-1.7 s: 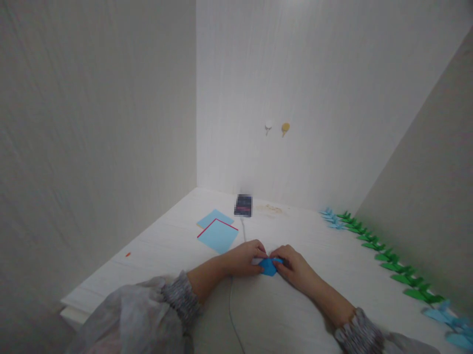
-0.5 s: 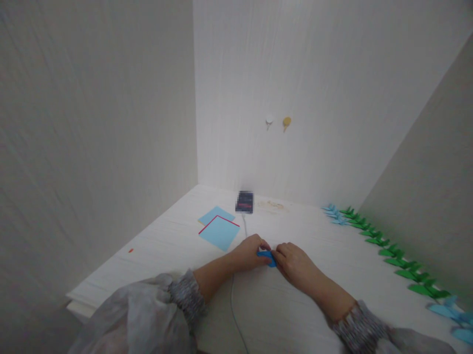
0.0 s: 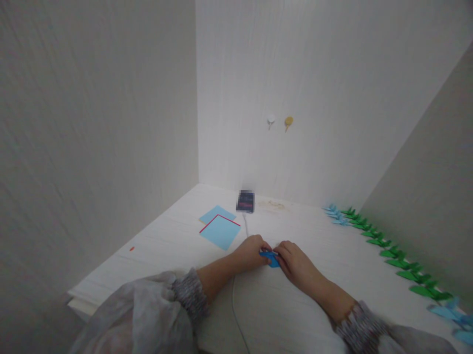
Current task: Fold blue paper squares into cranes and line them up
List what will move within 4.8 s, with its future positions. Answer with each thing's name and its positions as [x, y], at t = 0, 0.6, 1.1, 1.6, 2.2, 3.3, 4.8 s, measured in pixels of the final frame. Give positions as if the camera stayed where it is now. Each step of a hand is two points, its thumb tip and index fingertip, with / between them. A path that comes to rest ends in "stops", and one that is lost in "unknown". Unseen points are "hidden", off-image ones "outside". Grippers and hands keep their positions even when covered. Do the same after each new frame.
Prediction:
left hand: [270, 262]/[272, 253] [270, 263]/[270, 258] [271, 264]/[271, 259] [270, 264]/[275, 260] [270, 265]/[274, 263] [280, 268]/[286, 260] [278, 258]/[275, 254]
right hand: [278, 257]/[274, 257] [278, 260]/[276, 262] [285, 265]/[273, 261] [291, 267]/[278, 263] [281, 266]/[279, 264] [287, 259]/[284, 257] [285, 252]/[283, 254]

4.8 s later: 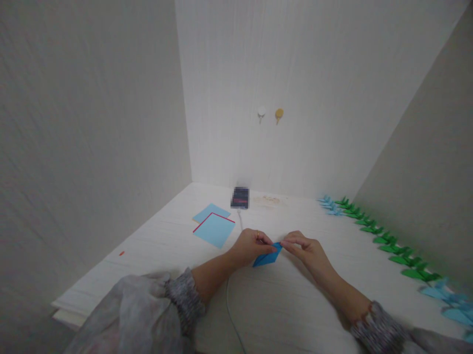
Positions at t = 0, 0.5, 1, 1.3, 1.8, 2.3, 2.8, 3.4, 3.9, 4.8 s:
partly folded blue origami paper: [269, 256] [269, 257] [267, 257] [273, 252] [274, 251] [274, 247] [269, 244] [271, 245] [273, 245] [272, 249]
left hand: [277, 251]/[273, 247] [277, 253]/[272, 247] [277, 254]/[267, 237] [275, 261]/[266, 238] [269, 262]/[263, 239] [268, 242]/[267, 233] [273, 244]/[263, 230] [274, 246]/[265, 235] [273, 247]/[270, 243] [274, 253]/[274, 246]
right hand: [283, 244]/[281, 246] [283, 242]/[280, 248] [273, 243]/[273, 243] [277, 243]/[277, 246] [281, 242]/[282, 245] [282, 240]/[282, 242] [273, 251]/[270, 245] [276, 252]/[275, 252] [277, 249]/[275, 250] [274, 251]/[275, 254]

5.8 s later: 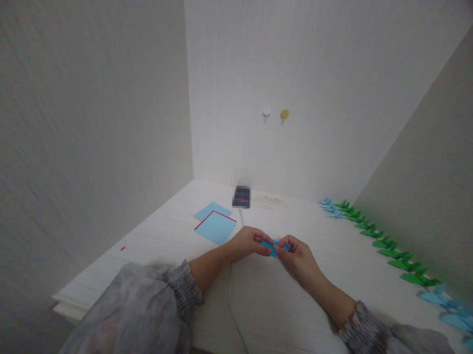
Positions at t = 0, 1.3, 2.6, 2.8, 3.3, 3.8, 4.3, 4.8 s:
partly folded blue origami paper: [273, 248] [274, 248] [273, 249] [273, 248] [271, 263] [263, 260] [267, 263] [268, 264]
left hand: [272, 254]/[273, 244] [271, 255]/[266, 236] [271, 254]/[262, 235] [271, 252]/[262, 234] [269, 261]/[268, 240] [269, 255]/[268, 253] [267, 263]/[271, 264] [267, 267]/[270, 268]
right hand: [275, 247]/[279, 250] [278, 248]/[281, 243] [275, 254]/[275, 242] [278, 253]/[276, 241] [272, 257]/[275, 256] [269, 264]/[272, 266] [272, 271]/[269, 269] [274, 266]/[272, 272]

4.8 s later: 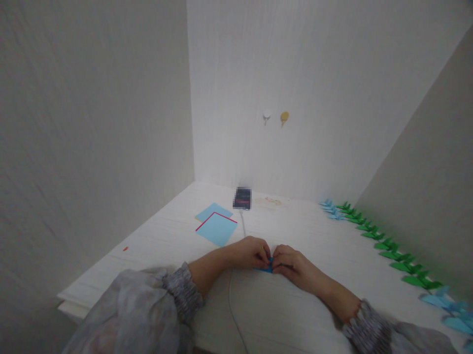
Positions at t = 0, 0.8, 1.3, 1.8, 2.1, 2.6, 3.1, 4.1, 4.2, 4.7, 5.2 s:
left hand: [267, 269]/[271, 270] [264, 268]/[268, 271] [271, 270]/[265, 269] [271, 271]/[267, 266] [272, 270]/[267, 265] [271, 270]/[268, 264] [269, 272]/[269, 264] [264, 275]/[267, 258] stops
right hand: [275, 269]/[272, 274] [277, 265]/[277, 268] [275, 263]/[275, 266] [275, 263]/[274, 265] [276, 262]/[275, 260] [274, 258]/[276, 256] [275, 263]/[272, 257] [278, 268]/[272, 270] [279, 271]/[272, 270] [271, 261]/[271, 260] [271, 269]/[270, 268]

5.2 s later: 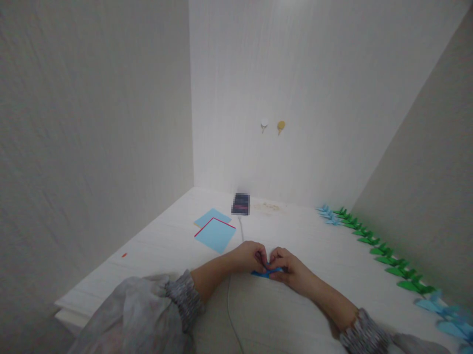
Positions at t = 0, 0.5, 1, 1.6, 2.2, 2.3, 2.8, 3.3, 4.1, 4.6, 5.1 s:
left hand: [266, 275]/[266, 265] [267, 277]/[270, 264] [271, 269]/[270, 252] [268, 276]/[272, 261] [264, 274]/[270, 260] [264, 274]/[270, 260] [265, 272]/[269, 260] [262, 268]/[269, 264] [259, 273]/[268, 276] [261, 276]/[264, 278] [260, 276]/[264, 278]
right hand: [269, 276]/[268, 274] [273, 268]/[269, 271] [272, 260]/[273, 268] [275, 269]/[273, 274] [275, 269]/[273, 271] [275, 270]/[274, 272] [271, 269]/[271, 271] [274, 270]/[272, 271] [285, 278]/[272, 281] [286, 278]/[275, 283] [291, 282]/[277, 284]

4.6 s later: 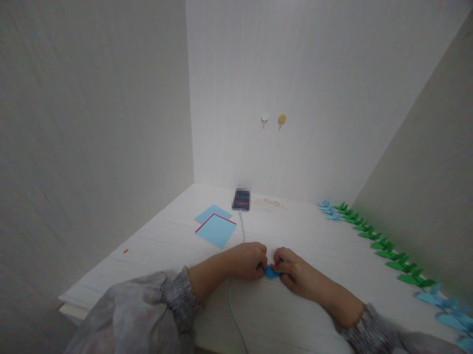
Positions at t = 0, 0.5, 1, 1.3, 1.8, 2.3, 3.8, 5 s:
right hand: [286, 274]/[275, 279] [291, 278]/[278, 279] [295, 276]/[284, 279] [293, 276]/[282, 277] [278, 276]/[278, 274] [275, 279]/[271, 276] [274, 270]/[275, 275] [276, 270]/[275, 271]

